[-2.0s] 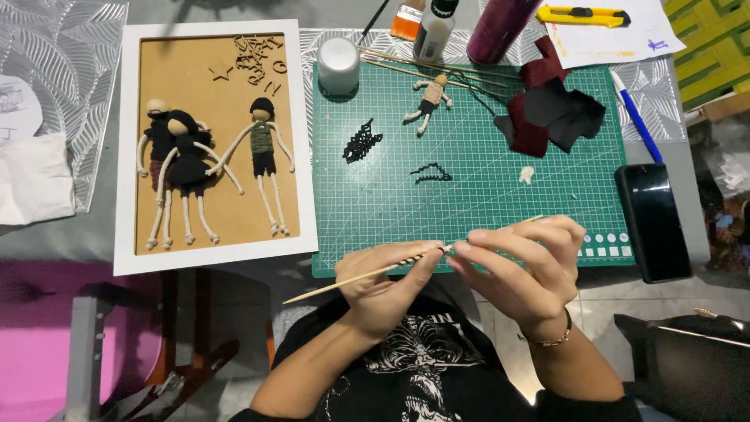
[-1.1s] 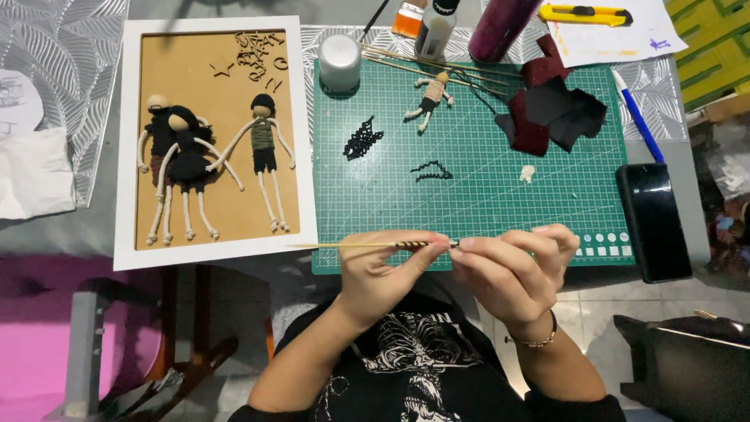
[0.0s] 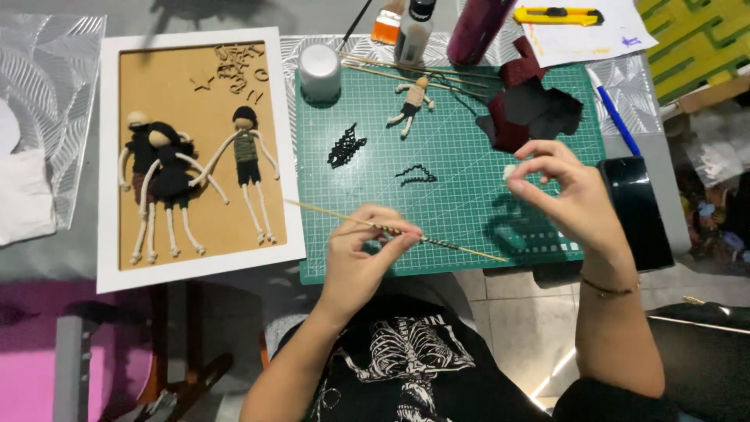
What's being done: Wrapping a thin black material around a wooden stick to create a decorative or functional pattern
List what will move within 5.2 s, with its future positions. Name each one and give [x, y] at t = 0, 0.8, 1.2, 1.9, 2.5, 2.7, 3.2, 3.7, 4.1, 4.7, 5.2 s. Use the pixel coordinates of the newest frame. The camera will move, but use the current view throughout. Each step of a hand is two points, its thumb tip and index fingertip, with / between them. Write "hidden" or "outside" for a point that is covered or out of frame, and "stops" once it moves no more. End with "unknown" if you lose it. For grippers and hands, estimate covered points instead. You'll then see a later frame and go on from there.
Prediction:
wooden skewer wrapped with black cord: [396, 231] [414, 220] [411, 230] [412, 236] [422, 241] [423, 236] [413, 239] [414, 221] [409, 206] [415, 211] [416, 208]
short curly black cord: [441, 243] [455, 230] [454, 237] [459, 237] hidden hidden hidden [468, 230] [449, 212] hidden hidden
left hand: [416, 237]/[420, 232] [428, 224]/[431, 218] [438, 236]/[430, 227] [431, 242]/[431, 232] [431, 247]/[434, 236] [434, 241]/[433, 234] [439, 247]/[444, 240] [440, 228]/[439, 220] [433, 211]/[429, 205] stops
right hand: [514, 185]/[512, 184] [490, 215]/[480, 202] [471, 238]/[464, 236] [473, 242]/[475, 234] [446, 244]/[451, 232] [444, 234]/[451, 226] [467, 240]/[459, 249] [432, 237]/[437, 249] [445, 224]/[447, 225] [443, 211]/[443, 213] [453, 201]/[451, 202]

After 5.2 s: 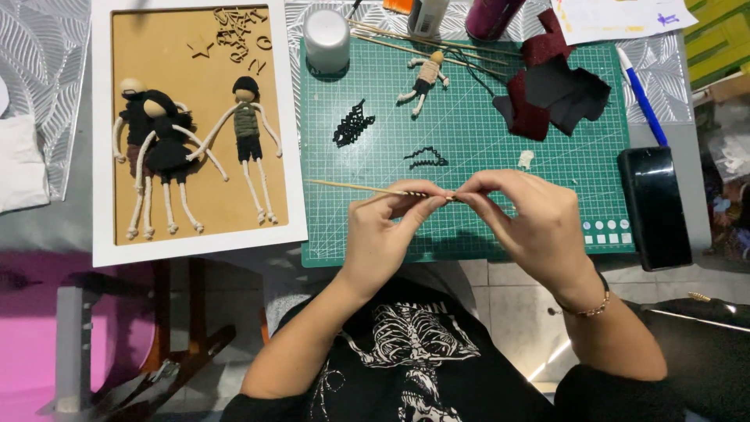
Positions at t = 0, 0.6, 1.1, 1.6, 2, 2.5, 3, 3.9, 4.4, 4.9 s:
wooden skewer wrapped with black cord: [427, 196] [421, 192] [426, 203] [421, 196] [417, 210] [403, 190] [410, 188] [395, 189] [259, 173] [271, 188]
short curly black cord: hidden [467, 219] [466, 231] [468, 224] [465, 238] [457, 215] [458, 200] [449, 198] [442, 186] [427, 184]
left hand: [443, 198]/[447, 195] [444, 200]/[449, 199] [448, 211]/[456, 207] [445, 205]/[453, 201] [439, 223]/[447, 224] [429, 200]/[433, 199] [425, 192]/[433, 191] [413, 193]/[412, 188] [281, 170]/[282, 167] [294, 186]/[292, 182]
right hand: [467, 190]/[466, 191] [460, 191]/[455, 192] [467, 201]/[459, 203] [464, 192]/[459, 193] [523, 147]/[517, 145] [540, 141]/[541, 138] [549, 172]/[540, 150] [426, 196]/[426, 193] [441, 182]/[438, 179] [465, 166]/[465, 159]

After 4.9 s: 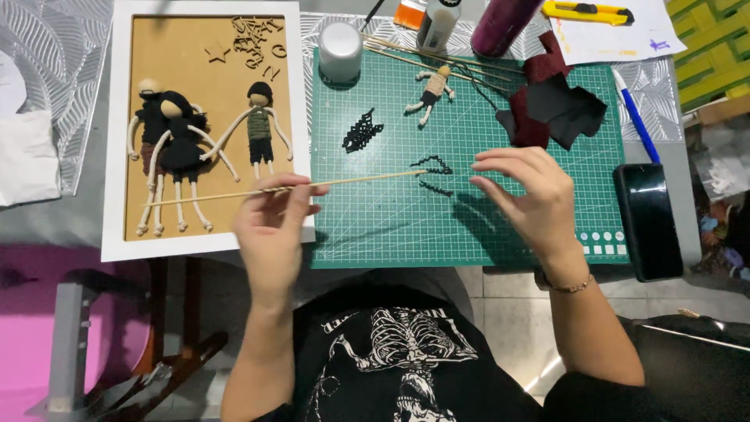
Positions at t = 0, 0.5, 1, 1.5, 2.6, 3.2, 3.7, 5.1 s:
wooden skewer wrapped with black cord: [285, 188] [416, 203] [441, 214] [443, 216] [446, 225] [451, 226] [441, 225] [440, 235]
left hand: [308, 186]/[305, 183] [424, 221]/[414, 186] [402, 210]/[404, 203] [410, 207]/[409, 202] [412, 215]/[413, 213] [425, 224]/[427, 220] [425, 222]/[428, 223] [436, 237]/[431, 229]
right hand: [471, 174]/[471, 167] [479, 207]/[473, 210] [495, 217]/[492, 226] [495, 233]/[490, 238] [500, 249]/[501, 237] [444, 222]/[444, 221] [442, 237]/[442, 222] [448, 226]/[457, 227]

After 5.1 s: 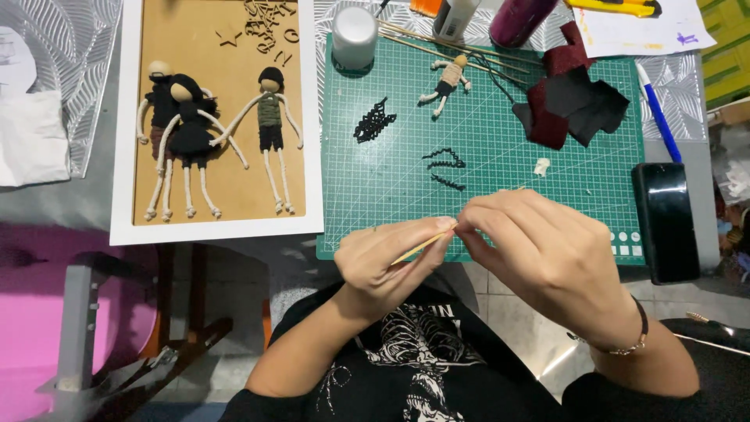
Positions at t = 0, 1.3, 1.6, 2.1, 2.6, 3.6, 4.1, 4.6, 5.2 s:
wooden skewer wrapped with black cord: [452, 230] [457, 225] [462, 221] [457, 211] [536, 160] [401, 197] [399, 198] [403, 217] [407, 214]
left hand: [448, 232]/[444, 224] [445, 238]/[439, 230] [445, 246]/[440, 238] [440, 236]/[432, 238] [438, 238]/[444, 210] [466, 220]/[466, 211] [470, 222]/[468, 215] stops
right hand: [461, 221]/[471, 223] [462, 230]/[463, 225] [459, 241]/[460, 233] [453, 245]/[440, 238] [464, 223]/[462, 224] [493, 223]/[483, 223] [492, 227]/[482, 229] [489, 222]/[481, 225] [480, 213]/[489, 225]

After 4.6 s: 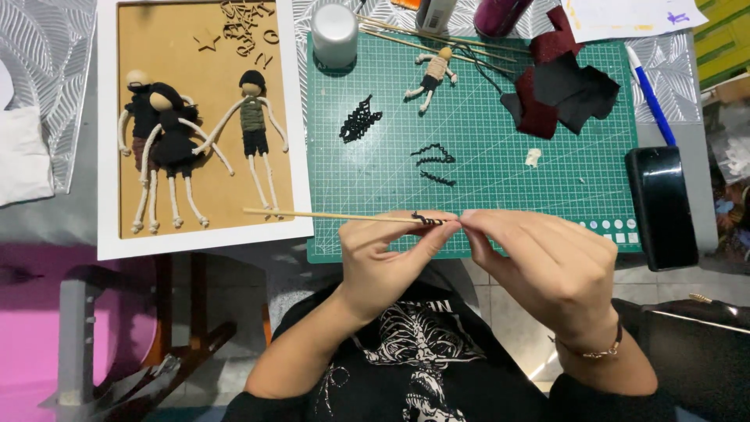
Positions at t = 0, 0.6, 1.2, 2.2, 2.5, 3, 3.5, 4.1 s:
wooden skewer wrapped with black cord: [387, 218] [392, 214] [400, 194] [403, 196] [402, 190] [404, 191] [406, 185] [391, 185]
left hand: [454, 222]/[453, 221] [454, 221]/[453, 216] [461, 228]/[462, 228] [462, 221]/[455, 230] [466, 225]/[463, 232] [465, 223]/[460, 227] [464, 224]/[464, 219] [460, 218]/[473, 216]
right hand: [473, 219]/[465, 223] [466, 210]/[475, 222] [478, 231]/[480, 230] [484, 215]/[491, 223] [483, 230]/[486, 227] [484, 230]/[479, 226] [481, 222]/[481, 226] [479, 219]/[471, 229]

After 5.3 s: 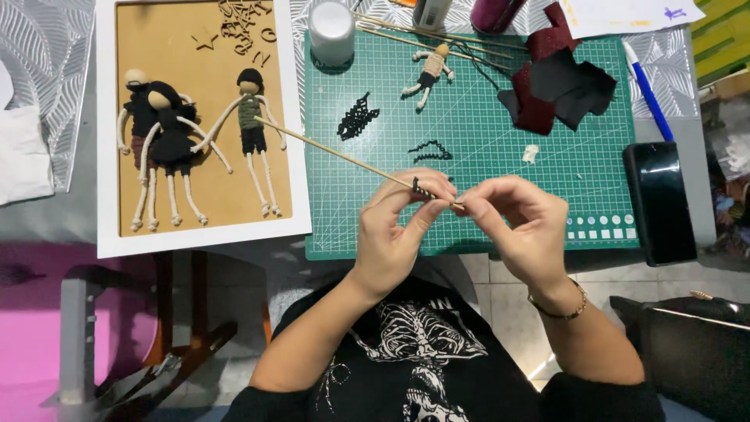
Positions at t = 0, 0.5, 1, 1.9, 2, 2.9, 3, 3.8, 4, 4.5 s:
wooden skewer wrapped with black cord: [381, 173] [391, 233] [390, 204] [372, 202] [373, 204] [383, 215] [382, 214] [341, 179] [333, 189] [344, 196]
left hand: [447, 198]/[452, 199] [460, 236]/[460, 233] [445, 210]/[454, 211] [435, 210]/[442, 214] [442, 212]/[447, 213] [454, 212]/[455, 208] [455, 214]/[454, 207] [409, 181]/[414, 180] [400, 189]/[406, 188] [408, 198]/[411, 196]
right hand: [464, 201]/[467, 200] [466, 213]/[457, 220] [468, 199]/[469, 197] [524, 165]/[525, 161] [508, 188]/[513, 180] [460, 209]/[474, 207] [465, 202]/[476, 210] [551, 179]/[566, 179] [547, 157]/[565, 139] [533, 160]/[545, 153]

